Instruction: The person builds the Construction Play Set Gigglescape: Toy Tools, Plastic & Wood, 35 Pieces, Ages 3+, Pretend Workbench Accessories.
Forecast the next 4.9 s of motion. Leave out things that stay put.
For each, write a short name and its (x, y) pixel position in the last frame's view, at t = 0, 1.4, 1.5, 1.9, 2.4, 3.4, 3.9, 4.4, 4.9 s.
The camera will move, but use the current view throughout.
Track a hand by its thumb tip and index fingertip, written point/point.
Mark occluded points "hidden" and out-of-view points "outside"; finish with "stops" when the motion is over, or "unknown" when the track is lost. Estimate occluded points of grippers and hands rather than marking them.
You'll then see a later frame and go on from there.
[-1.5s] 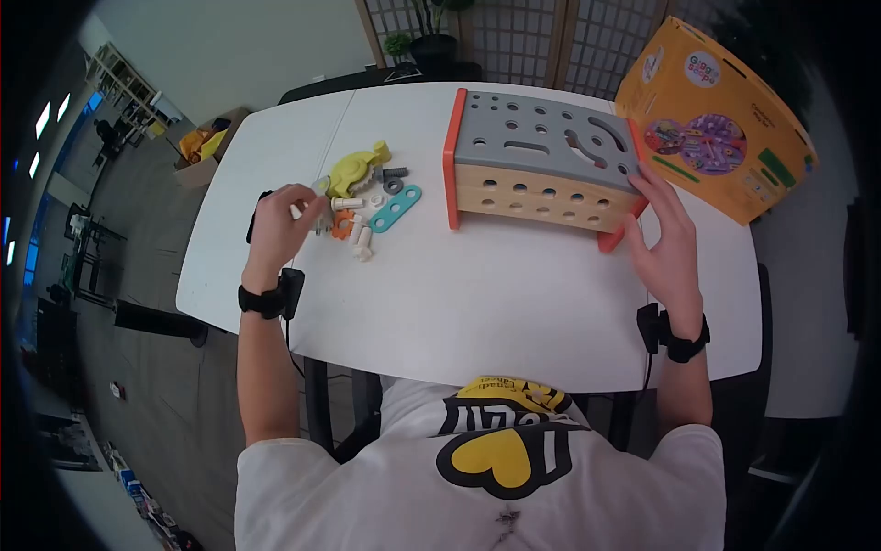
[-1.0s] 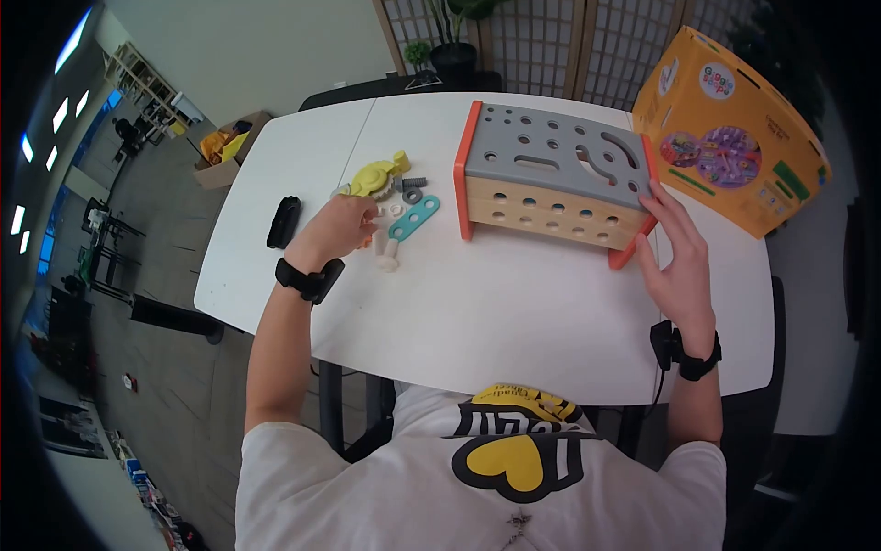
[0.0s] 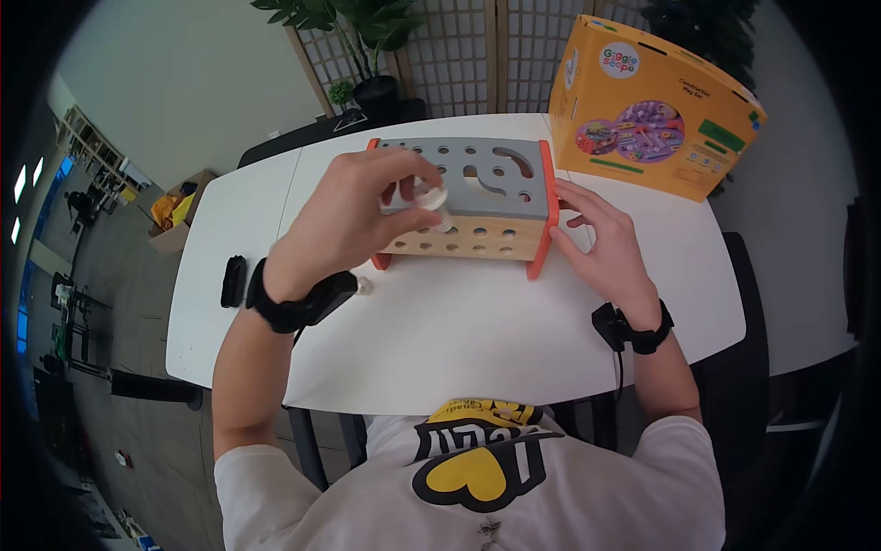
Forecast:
white toy bolt: (434, 205) (549, 194) (545, 192) (528, 178) (527, 181) (524, 195) stops
left hand: (434, 224)/(432, 188) (533, 215)/(537, 189) (541, 212)/(542, 184) (528, 174)/(536, 163) (518, 178)/(543, 172) (516, 179)/(524, 169) (520, 178)/(517, 171) (518, 183)/(519, 174) (519, 175)/(523, 170)
right hand: (557, 231)/(556, 187) (549, 217)/(555, 194) stops

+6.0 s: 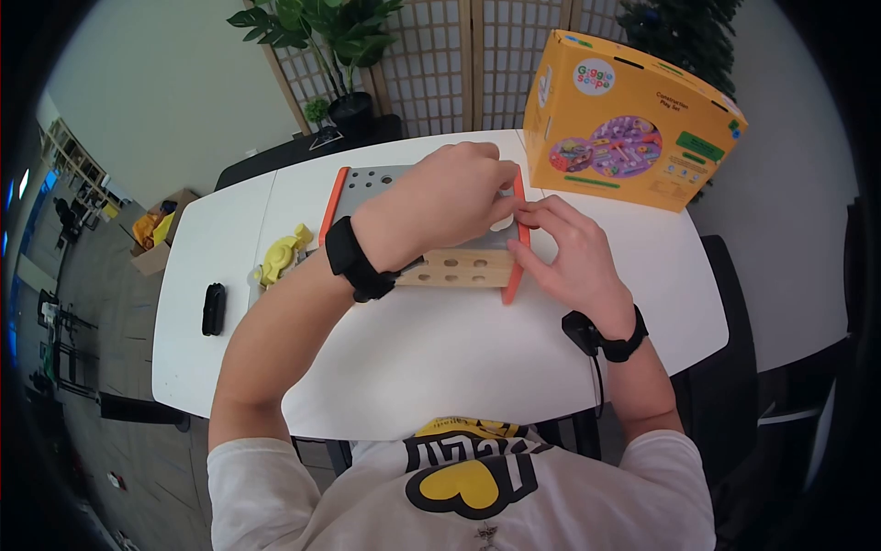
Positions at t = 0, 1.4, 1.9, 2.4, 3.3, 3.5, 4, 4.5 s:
white toy bolt: (502, 222) (498, 224) (502, 224) (499, 228) (500, 227) (500, 228) (490, 232) (480, 235)
left hand: (495, 202)/(495, 196) (497, 230)/(501, 225) (497, 227)/(505, 219) (484, 222)/(486, 214) (482, 214)/(490, 207) (504, 232)/(501, 227) (483, 236)/(493, 228) (366, 220)/(385, 205)

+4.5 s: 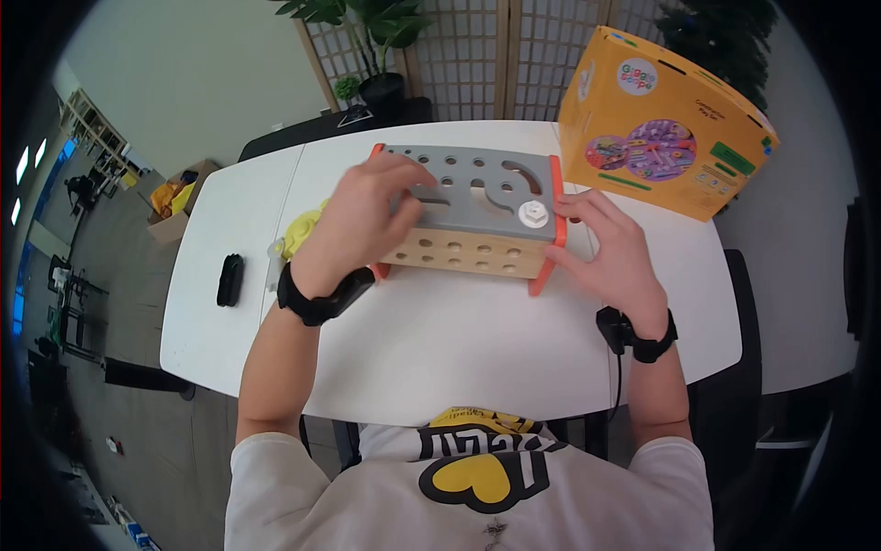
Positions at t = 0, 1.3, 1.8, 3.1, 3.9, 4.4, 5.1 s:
toy workbench with orange ends: (465, 214) (465, 214) (460, 213) (453, 220) (499, 219) (494, 250) (490, 255)
gray toy bolt: hidden (329, 235) (328, 223) (457, 271) (404, 245) stops
left hand: (404, 196)/(424, 183) (327, 247)/(328, 232) (327, 236)/(325, 220) (472, 294)/(440, 273) (387, 247)/(438, 236) (393, 255)/(394, 222) (419, 319)/(412, 306)
right hand: (556, 250)/(564, 214) (561, 243)/(568, 208) (560, 267)/(567, 213) (546, 283)/(552, 239) (590, 260)/(587, 232) (594, 226)/(595, 176) (496, 135)/(498, 133)

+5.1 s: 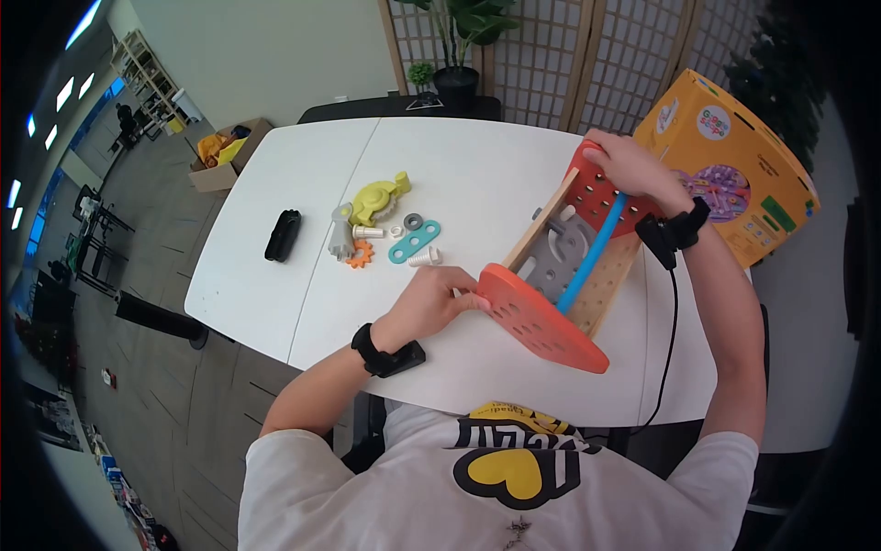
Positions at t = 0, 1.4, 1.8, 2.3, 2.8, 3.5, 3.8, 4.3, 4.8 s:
gray toy bolt: (546, 220) (546, 220) (546, 220) (532, 246) stops
gray toy nut: (413, 222) (519, 204) (551, 198) (552, 226) (552, 245) (546, 246) stops
left hand: (490, 308)/(483, 294) (508, 219)/(512, 192) (519, 211)/(518, 194) (520, 239)/(505, 240) (522, 237)/(507, 245) stops
right hand: (587, 149)/(587, 147) (545, 226)/(535, 194) (559, 213)/(559, 195) (584, 221)/(584, 217) (551, 244)/(558, 242) (544, 248)/(547, 254) (543, 238)/(548, 262) (541, 237)/(548, 257) (539, 231)/(547, 252)

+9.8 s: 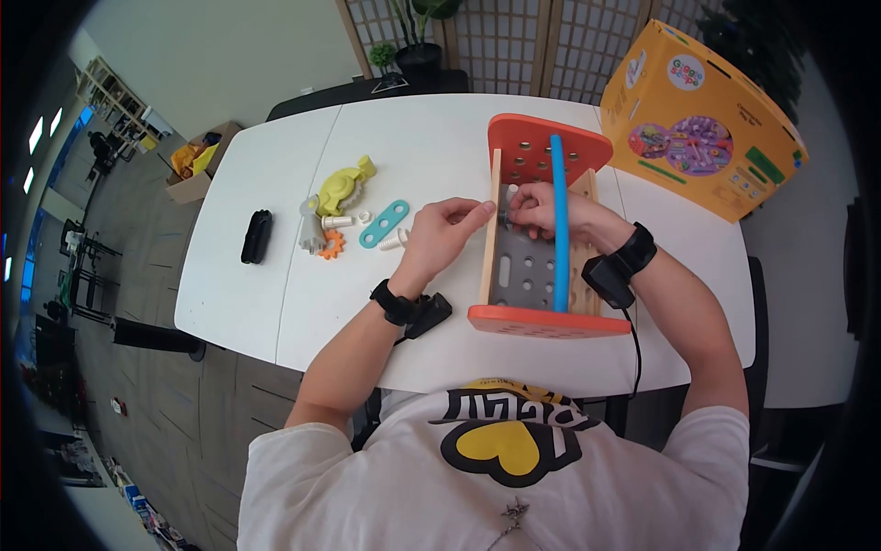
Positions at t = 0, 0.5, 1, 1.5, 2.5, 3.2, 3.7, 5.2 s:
toy workbench with orange ends: (544, 234) (544, 234) (544, 234) (544, 234) (544, 234) (544, 234) (544, 234) (523, 206)
gray toy bolt: (502, 216) (503, 217) (503, 217) hidden hidden hidden hidden (533, 177)
gray toy nut: (505, 215) (504, 215) (503, 216) (503, 217) (503, 217) (504, 217) (504, 216) (530, 173)
left hand: (490, 206)/(483, 213) (489, 207)/(481, 210) (490, 207)/(482, 211) (489, 206)/(483, 212) (490, 207)/(483, 212) (489, 207)/(484, 212) (488, 207)/(481, 212) (420, 192)/(431, 215)
right hand: (507, 205)/(509, 217) (508, 211)/(509, 219) (505, 217)/(508, 219) (505, 216)/(509, 216) (502, 213)/(508, 220) (502, 206)/(509, 226) (505, 202)/(511, 222) (620, 141)/(592, 158)

